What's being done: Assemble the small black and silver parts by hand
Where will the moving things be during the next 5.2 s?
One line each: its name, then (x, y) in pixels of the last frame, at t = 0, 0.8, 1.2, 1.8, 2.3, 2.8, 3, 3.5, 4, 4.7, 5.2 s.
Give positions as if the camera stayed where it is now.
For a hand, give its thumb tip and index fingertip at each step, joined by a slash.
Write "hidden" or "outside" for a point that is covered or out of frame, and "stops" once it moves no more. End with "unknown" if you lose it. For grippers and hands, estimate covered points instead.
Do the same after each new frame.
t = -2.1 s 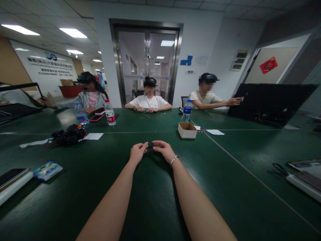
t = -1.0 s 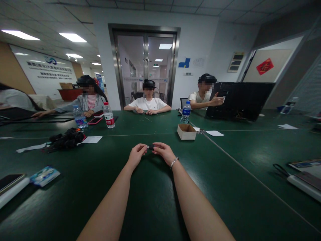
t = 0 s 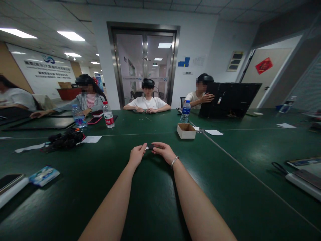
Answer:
left hand: (147, 143)/(145, 153) (149, 147)/(148, 145) (148, 144)/(146, 152) (147, 143)/(147, 151) (149, 146)/(148, 144) (148, 146)/(147, 144) (149, 147)/(148, 144) (150, 149)/(149, 145) (149, 147)/(149, 148) (150, 148)/(149, 147) (148, 144)/(147, 145)

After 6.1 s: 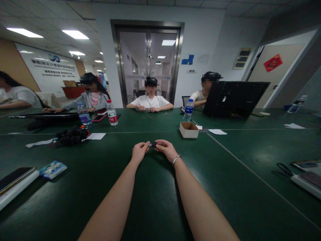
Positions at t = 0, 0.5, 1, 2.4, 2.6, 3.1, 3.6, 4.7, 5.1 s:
right hand: (156, 146)/(156, 142) (156, 148)/(156, 143) (156, 147)/(156, 142) (156, 147)/(156, 141) (157, 147)/(156, 141) (155, 148)/(155, 142) (177, 116)/(171, 112) (154, 148)/(155, 143) (155, 148)/(155, 143)

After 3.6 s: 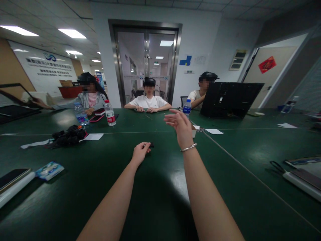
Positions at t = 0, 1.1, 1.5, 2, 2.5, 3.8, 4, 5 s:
right hand: (174, 116)/(169, 112) (152, 147)/(153, 143) stops

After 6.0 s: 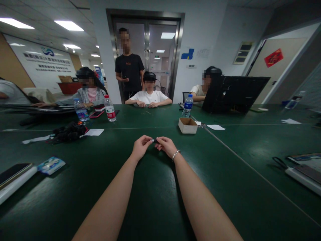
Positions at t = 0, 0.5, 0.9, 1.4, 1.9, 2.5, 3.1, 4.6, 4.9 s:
left hand: (152, 142)/(152, 140) (152, 140)/(152, 140) (150, 138)/(149, 147) (149, 137)/(150, 147) (152, 139)/(152, 141) (150, 137)/(150, 145) (149, 136)/(150, 145) (153, 140)/(153, 139) (153, 142)/(153, 138)

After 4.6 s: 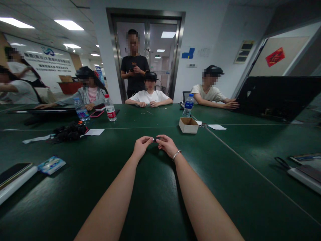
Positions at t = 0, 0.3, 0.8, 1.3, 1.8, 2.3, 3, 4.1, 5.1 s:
small black and silver clip: (155, 139) (155, 139) (155, 140) (155, 140) (155, 141) (156, 141) (156, 141) (225, 177) (234, 183)
right hand: (157, 141)/(157, 137) (157, 140)/(157, 137) (157, 139)/(157, 139) (156, 140)/(156, 138) (156, 141)/(156, 139) (157, 139)/(157, 140) (158, 137)/(158, 143) (225, 171)/(222, 173) (236, 175)/(234, 185)

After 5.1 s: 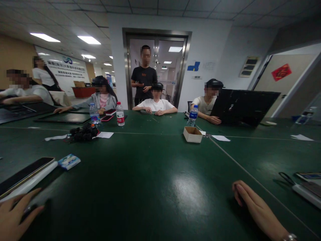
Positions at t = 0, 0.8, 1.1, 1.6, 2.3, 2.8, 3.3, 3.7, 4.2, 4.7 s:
small black and silver clip: (235, 191) (238, 194) (240, 192) (245, 197) hidden hidden (251, 198) stops
small black and silver clip: hidden hidden (122, 160) (152, 151) (150, 152) (153, 150) (149, 144) (153, 143) (154, 143) (156, 144)
right hand: (237, 184)/(236, 194) (241, 187)/(241, 202) (244, 187)/(239, 195) (246, 185)/(242, 194) (243, 193)/(238, 192) (221, 172)/(218, 166) (150, 150)/(153, 145) (152, 148)/(154, 143) (155, 146)/(157, 146) (159, 144)/(159, 142)

